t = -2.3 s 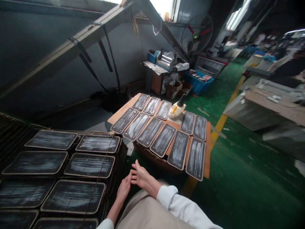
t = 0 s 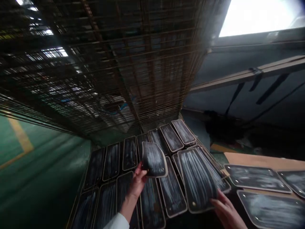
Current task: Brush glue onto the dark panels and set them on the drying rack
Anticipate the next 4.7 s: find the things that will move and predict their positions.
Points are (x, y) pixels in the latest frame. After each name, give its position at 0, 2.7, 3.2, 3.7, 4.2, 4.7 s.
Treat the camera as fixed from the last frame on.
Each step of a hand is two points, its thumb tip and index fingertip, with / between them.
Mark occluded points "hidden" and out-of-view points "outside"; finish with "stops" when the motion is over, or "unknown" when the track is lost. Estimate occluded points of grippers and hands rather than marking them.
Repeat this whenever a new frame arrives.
dark glue-streaked panel: (154, 159) (143, 147) stops
dark glue-streaked panel: (197, 179) (158, 141) stops
dark glue-streaked panel: hidden outside outside (101, 162) (103, 154) (106, 155)
dark glue-streaked panel: hidden outside outside (140, 174) (118, 148) (122, 149)
left hand: (147, 170)/(146, 160) outside outside (99, 176)/(101, 167) (104, 170)/(102, 168) (106, 172)/(103, 170)
right hand: (213, 200)/(210, 186) outside unknown

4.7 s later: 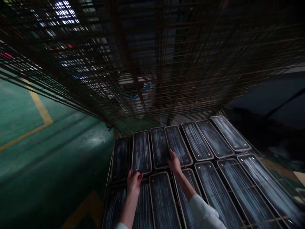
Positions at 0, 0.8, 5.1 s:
left hand: (140, 172)/(135, 169) (140, 171)/(137, 169) (108, 178)/(109, 168)

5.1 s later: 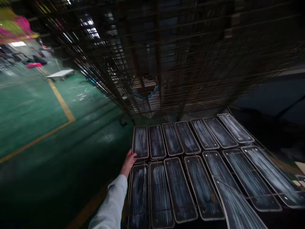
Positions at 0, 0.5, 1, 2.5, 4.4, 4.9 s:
dark glue-streaked panel: hidden outside outside outside outside (174, 200)
left hand: (138, 153)/(136, 148) (136, 160)/(132, 155) (135, 195)/(136, 188) unknown

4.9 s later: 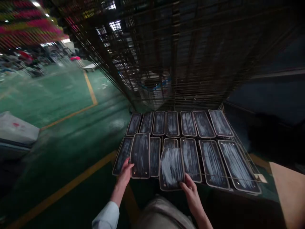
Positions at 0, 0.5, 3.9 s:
dark glue-streaked panel: (172, 169) (152, 155) (158, 158)
right hand: (181, 182)/(182, 172) (157, 168)/(158, 162) (277, 198)/(275, 191)

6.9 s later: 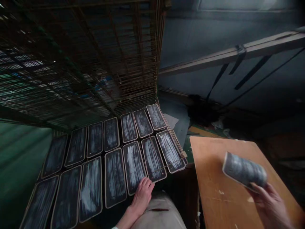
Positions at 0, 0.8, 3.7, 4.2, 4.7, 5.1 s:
dark glue-streaked panel: (244, 170) (148, 166) (163, 167) stops
left hand: (148, 191)/(156, 185) (135, 171)/(142, 168) unknown
right hand: (252, 182)/(254, 176) (161, 178)/(161, 172) outside outside outside outside

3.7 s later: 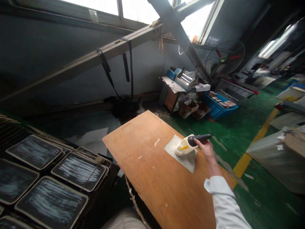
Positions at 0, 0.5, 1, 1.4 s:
black-handled glue brush: (198, 139) (182, 148) stops
right hand: (195, 139)/(199, 138) (181, 148)/(184, 146) (189, 151)/(190, 146) (189, 149)/(182, 137)

